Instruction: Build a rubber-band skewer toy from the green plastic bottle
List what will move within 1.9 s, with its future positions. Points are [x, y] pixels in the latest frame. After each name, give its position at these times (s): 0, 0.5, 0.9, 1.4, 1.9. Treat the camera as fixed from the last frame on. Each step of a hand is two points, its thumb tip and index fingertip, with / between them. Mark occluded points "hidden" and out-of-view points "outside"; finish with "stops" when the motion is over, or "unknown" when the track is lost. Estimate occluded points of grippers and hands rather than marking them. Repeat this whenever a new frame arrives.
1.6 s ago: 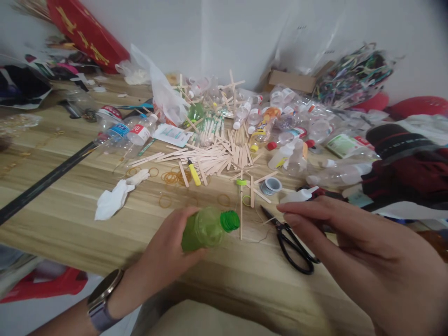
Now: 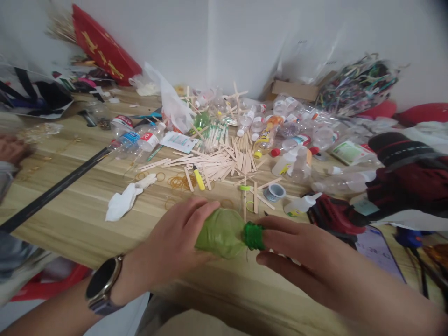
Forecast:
green plastic bottle: [225, 233] [226, 236] [227, 236] [227, 237] [230, 241]
left hand: [216, 246]/[218, 205] [214, 244]/[216, 207] [213, 239]/[217, 209] [199, 228]/[216, 207] [198, 229]/[221, 212]
right hand: [260, 254]/[255, 265] [269, 244]/[264, 237] [275, 255]/[254, 256] [282, 262]/[262, 247] [265, 266]/[274, 286]

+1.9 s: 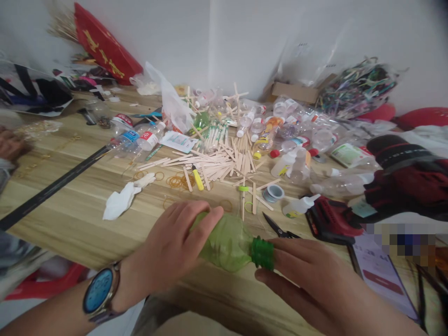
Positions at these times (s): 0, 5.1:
green plastic bottle: [228, 242] [215, 214]
left hand: [196, 229]/[219, 212] [197, 215]/[213, 199]

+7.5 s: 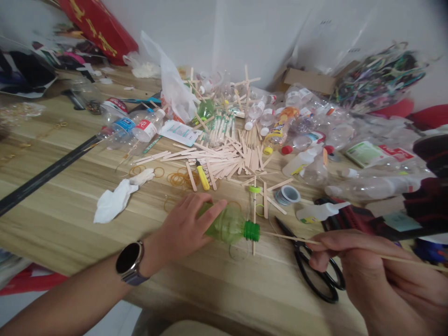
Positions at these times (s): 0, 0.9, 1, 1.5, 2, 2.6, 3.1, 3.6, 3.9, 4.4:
right hand: [341, 238]/[322, 244] [344, 243]/[323, 251] [342, 244]/[322, 249] [344, 240]/[321, 250] [341, 243]/[322, 248] [341, 245]/[321, 250] [341, 247]/[323, 252] [339, 245]/[320, 251] stops

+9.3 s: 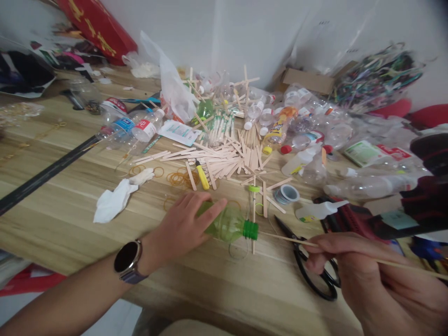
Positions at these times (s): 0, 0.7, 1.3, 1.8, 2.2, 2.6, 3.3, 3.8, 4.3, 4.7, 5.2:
right hand: [336, 240]/[315, 248] [338, 244]/[318, 251] [334, 241]/[313, 249] [334, 242]/[311, 247] [328, 243]/[308, 246] [336, 237]/[314, 246] [335, 236]/[312, 246] [336, 237]/[314, 245] [328, 241]/[315, 244] [336, 241]/[316, 249] [335, 240]/[312, 252]

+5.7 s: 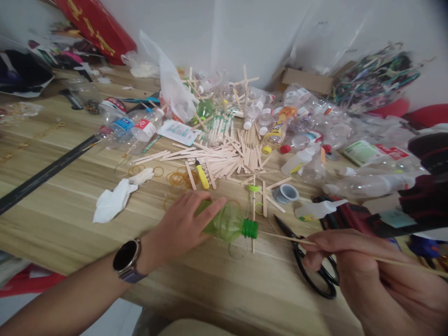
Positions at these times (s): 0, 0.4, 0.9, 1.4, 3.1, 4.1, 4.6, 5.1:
long bamboo skewer: [354, 252] [354, 254] [354, 252] [355, 248] hidden hidden [359, 264] [359, 264]

